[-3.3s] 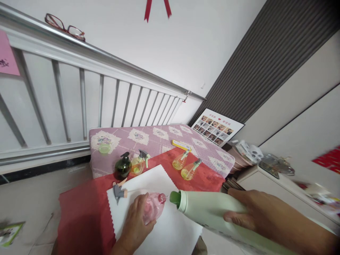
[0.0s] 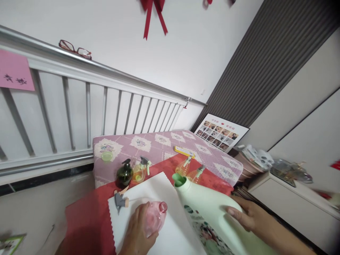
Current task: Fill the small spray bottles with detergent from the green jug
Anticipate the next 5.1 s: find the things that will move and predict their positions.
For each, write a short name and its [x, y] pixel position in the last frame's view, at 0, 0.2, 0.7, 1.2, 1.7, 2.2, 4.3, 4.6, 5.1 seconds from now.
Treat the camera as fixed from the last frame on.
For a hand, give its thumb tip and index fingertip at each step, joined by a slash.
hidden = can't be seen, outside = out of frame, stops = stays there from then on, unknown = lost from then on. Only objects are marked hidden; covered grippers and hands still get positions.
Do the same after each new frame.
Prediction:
pale green detergent jug: [212, 220] [202, 207] [179, 185] [181, 186] [184, 188] [185, 188] [181, 182] stops
grey and peach spray head: [121, 200] [121, 200] [121, 200] [121, 200] [122, 201] [120, 203] [210, 241] [236, 232] [206, 205]
left hand: [152, 231]/[148, 204] [152, 230]/[147, 203] [151, 229]/[143, 200] [143, 214]/[139, 199] [124, 204]/[125, 191] [122, 210]/[124, 201] [152, 239]/[147, 220] [146, 229]/[141, 202] [150, 232]/[143, 198]
right hand: [224, 205]/[228, 211] [209, 197]/[208, 197] [183, 194]/[185, 192] [183, 196]/[185, 195] [184, 196]/[185, 196] [185, 197]/[186, 198] [211, 240]/[202, 230] [235, 234]/[226, 226] [206, 206]/[203, 209]

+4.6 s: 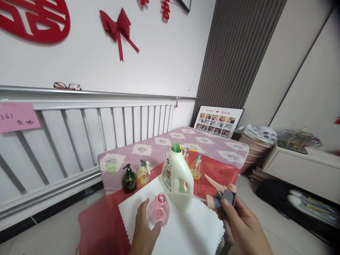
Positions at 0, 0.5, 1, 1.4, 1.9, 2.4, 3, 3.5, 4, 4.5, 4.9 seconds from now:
grey and peach spray head: [223, 198] [194, 182] [164, 181] [159, 186] [156, 190] [158, 191] [160, 191] [162, 190] [163, 191] [162, 191] [163, 194]
left hand: [155, 221]/[147, 200] [160, 225]/[149, 197] [160, 225]/[151, 199] [159, 224]/[153, 197] [159, 223]/[153, 197] [159, 223]/[153, 198] [159, 224]/[152, 199] [160, 225]/[152, 199] [160, 225]/[152, 200] [159, 223]/[152, 199] [154, 220]/[150, 197]
right hand: [220, 198]/[217, 196] [192, 182]/[193, 187] [167, 185]/[164, 186] [163, 190]/[160, 190] [161, 195]/[157, 195] [161, 196]/[159, 188] [161, 198]/[158, 192] [160, 198]/[158, 197] [160, 198]/[160, 197] stops

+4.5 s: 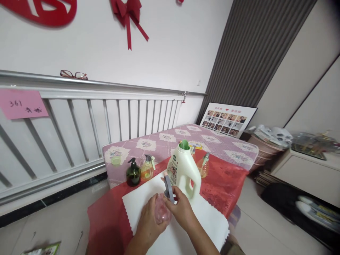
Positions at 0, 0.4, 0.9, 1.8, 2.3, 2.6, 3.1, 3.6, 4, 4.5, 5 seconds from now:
pink translucent bottle: [162, 210] [163, 209] [167, 217] [170, 207] [168, 209] [167, 210] [168, 208] [169, 206] [168, 208] [168, 210] [170, 211]
left hand: [163, 219]/[156, 195] [158, 216]/[155, 193] [174, 199]/[168, 195] [168, 199]/[169, 192] [168, 197]/[167, 190] [167, 197]/[168, 194] [171, 198]/[167, 190] [172, 198]/[170, 192] [170, 197]/[170, 193] [171, 199]/[173, 191] [169, 198]/[161, 189]
right hand: [165, 196]/[166, 195] [165, 198]/[167, 197] [168, 201]/[169, 198] [166, 204]/[169, 195] [173, 200]/[170, 188] [170, 199]/[165, 191] [167, 198]/[168, 188] [166, 199]/[169, 190] [163, 207]/[168, 192] stops

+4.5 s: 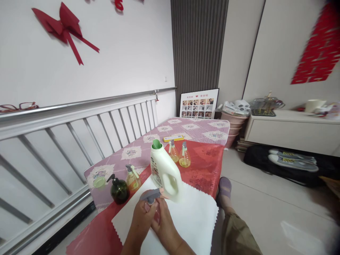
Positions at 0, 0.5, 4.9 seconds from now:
pink translucent bottle: [156, 213] [156, 214] [201, 163]
grey and peach spray head: [152, 196] [151, 196] [201, 150]
left hand: [155, 201]/[157, 193] [154, 201]/[146, 194] unknown
right hand: [151, 213]/[152, 197] [150, 214]/[151, 198] [193, 194]/[192, 190]

